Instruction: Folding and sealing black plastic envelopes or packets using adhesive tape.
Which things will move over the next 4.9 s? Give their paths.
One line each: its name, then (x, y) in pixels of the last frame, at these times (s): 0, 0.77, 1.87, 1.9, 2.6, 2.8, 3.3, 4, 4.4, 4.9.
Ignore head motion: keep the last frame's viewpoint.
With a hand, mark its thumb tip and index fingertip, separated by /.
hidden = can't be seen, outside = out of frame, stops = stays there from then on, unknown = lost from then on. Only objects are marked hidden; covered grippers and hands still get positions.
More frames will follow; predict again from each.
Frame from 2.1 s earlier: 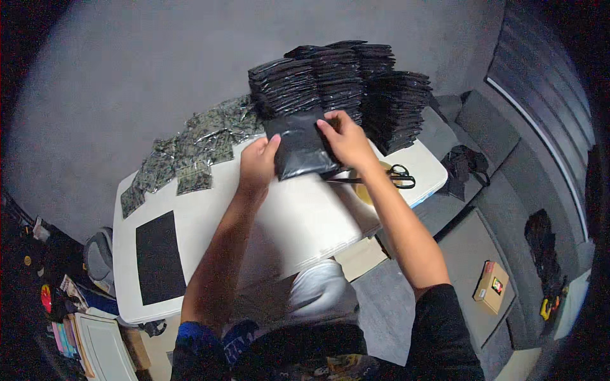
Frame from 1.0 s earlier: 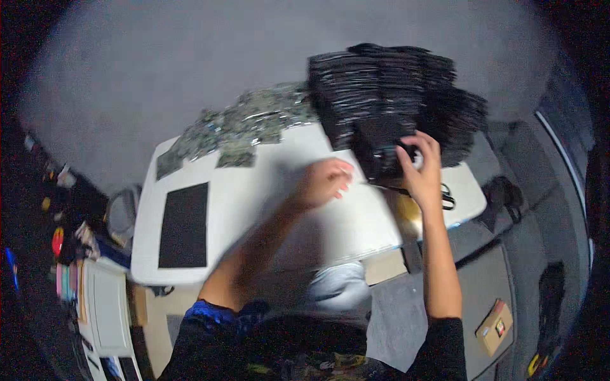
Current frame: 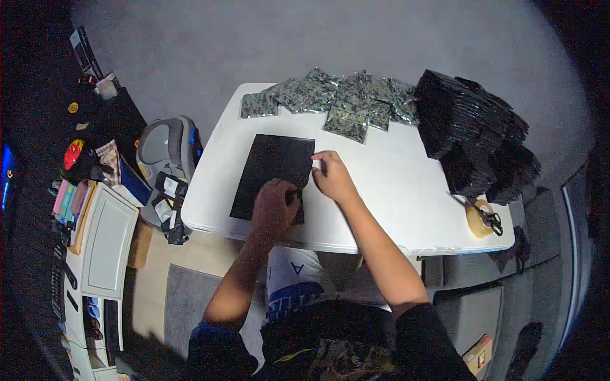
flat black plastic envelope: (274, 176) (274, 176) (275, 178) (275, 178) (275, 177) (277, 176) (267, 173) (270, 129) (315, 168) (385, 184)
left hand: (294, 199)/(292, 189) (301, 197)/(296, 195) (301, 199)/(297, 198) (301, 199)/(297, 198) (292, 193)/(289, 189) (282, 184)/(280, 180) (243, 158)/(249, 161) (225, 104)/(231, 102) (282, 165)/(287, 165) (368, 193)/(365, 192)
right hand: (315, 171)/(314, 159) (313, 197)/(314, 194) (312, 201)/(312, 197) (312, 200)/(312, 197) (312, 203)/(314, 195) (306, 200)/(311, 178) (302, 207)/(308, 177) (300, 201)/(302, 178) (369, 129)/(336, 154) (395, 154)/(392, 159)

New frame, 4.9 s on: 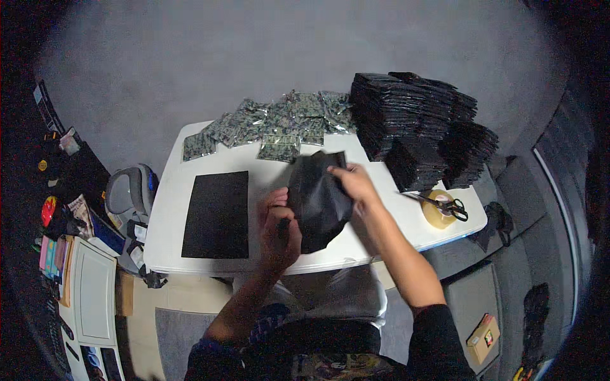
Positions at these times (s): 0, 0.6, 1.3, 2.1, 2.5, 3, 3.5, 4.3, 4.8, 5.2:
flat black plastic envelope: (318, 200) (346, 165) (356, 171) (339, 202) stops
clear packet with grey-green contents: (280, 148) (280, 148) (280, 148) (280, 148) (280, 148) (283, 150) (285, 153) (270, 211) stops
left hand: (295, 215)/(291, 214) (307, 146)/(303, 140) (328, 154)/(325, 157) (299, 192)/(294, 178) (304, 192)/(295, 183) (272, 155)/(259, 150) (277, 150)/(264, 148) (265, 209)/(255, 197) (290, 212)/(278, 187) (295, 214)/(279, 187)
right hand: (328, 167)/(328, 173) (340, 132)/(348, 132) (355, 133)/(356, 121) (339, 203)/(340, 192) (317, 189)/(320, 183) (340, 168)/(340, 185) (339, 169)/(339, 183) (334, 164)/(337, 179) (339, 168)/(340, 176) (334, 169)/(336, 177)

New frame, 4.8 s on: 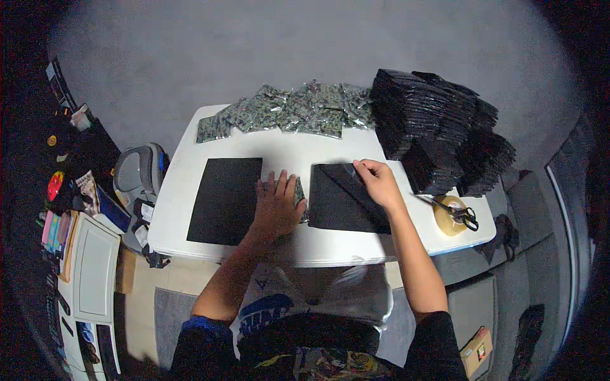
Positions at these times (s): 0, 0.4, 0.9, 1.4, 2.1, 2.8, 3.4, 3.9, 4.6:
clear packet with grey-green contents: (284, 200) (284, 199) (280, 202) (283, 200) (285, 200) (283, 201) (286, 186) (327, 207) hidden
left hand: (302, 203)/(292, 177) (307, 206)/(293, 177) (311, 199)/(297, 173) (303, 190)/(294, 170) (305, 203)/(299, 177) (275, 197)/(252, 196) (264, 182)/(269, 169) (309, 206)/(310, 199) (329, 199)/(331, 188)
right hand: (356, 163)/(357, 172) (351, 164)/(353, 172) (352, 162)/(354, 170) (353, 161)/(353, 167) (356, 158)/(357, 164) (356, 155)/(357, 161) (351, 145)/(353, 148) (320, 179)/(320, 176) (305, 203)/(301, 192)

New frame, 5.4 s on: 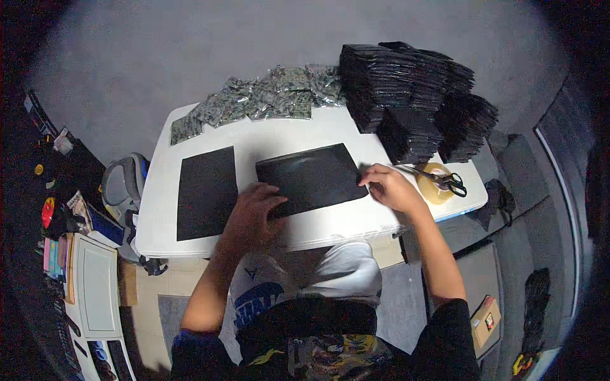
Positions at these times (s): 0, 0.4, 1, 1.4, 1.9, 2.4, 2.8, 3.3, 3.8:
flat black plastic envelope: (311, 179) (308, 179) (293, 149) (303, 156) (310, 142) (309, 132) (306, 132) (282, 140) (285, 139)
left hand: (281, 216)/(281, 200) (281, 213)/(281, 207) (275, 98)/(276, 89) (329, 107)/(334, 94) (272, 131)/(268, 129) (276, 94)/(275, 96) (280, 102)/(274, 87) (246, 113)/(243, 113) (244, 112)/(244, 111)
right hand: (372, 191)/(364, 184) (367, 190)/(366, 185) (361, 150)/(363, 146) (313, 134)/(316, 114) (334, 120)/(332, 117) (347, 103)/(342, 110) (320, 103)/(324, 105) (337, 161)/(343, 152) (349, 135)/(359, 148)

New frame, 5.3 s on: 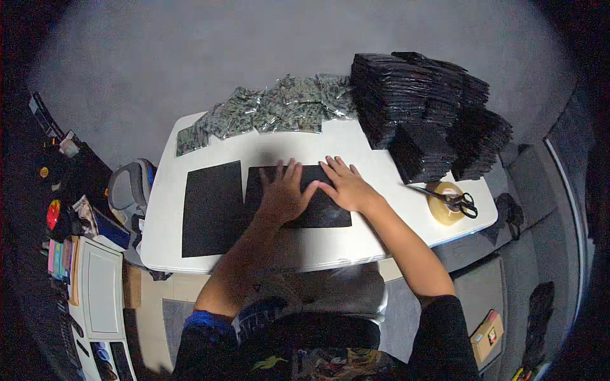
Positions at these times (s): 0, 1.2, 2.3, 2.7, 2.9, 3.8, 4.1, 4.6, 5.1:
left hand: (315, 185)/(296, 164) (329, 194)/(312, 167) (329, 200)/(314, 171) (330, 203)/(313, 169) (318, 214)/(300, 180) (234, 216)/(234, 190) (316, 190)/(306, 166) (320, 194)/(304, 167) (275, 184)/(260, 163)
right hand: (321, 185)/(325, 162) (316, 190)/(322, 165) (316, 194)/(321, 166) (318, 196)/(323, 168) (326, 206)/(330, 175) (326, 218)/(336, 188) (314, 192)/(317, 165) (317, 197)/(320, 170) (320, 193)/(329, 165)

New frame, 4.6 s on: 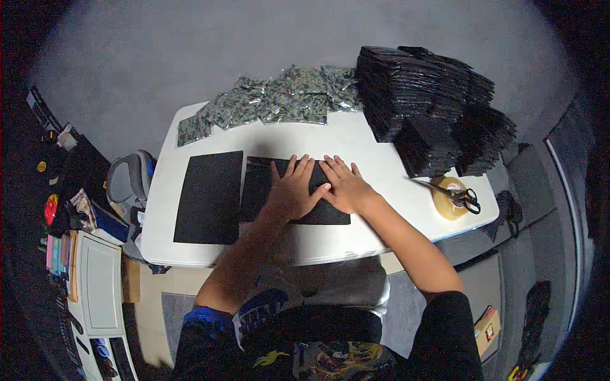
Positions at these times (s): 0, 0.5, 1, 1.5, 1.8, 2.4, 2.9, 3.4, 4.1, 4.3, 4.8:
left hand: (324, 186)/(308, 158) (279, 175)/(263, 154) (286, 191)/(269, 163) (328, 194)/(314, 163) (329, 195)/(312, 163) (320, 232)/(323, 217) (320, 230)/(321, 217) (320, 229)/(322, 217) (322, 223)/(326, 210) (320, 220)/(324, 211) (305, 224)/(310, 213)
right hand: (321, 189)/(324, 162) (325, 185)/(333, 157) (337, 196)/(342, 166) (323, 192)/(323, 163) (321, 194)/(323, 163) (358, 224)/(352, 217) (355, 225)/(357, 221) (356, 226)/(353, 221) (355, 220)/(356, 214) (349, 223)/(348, 211) (348, 216)/(351, 211)

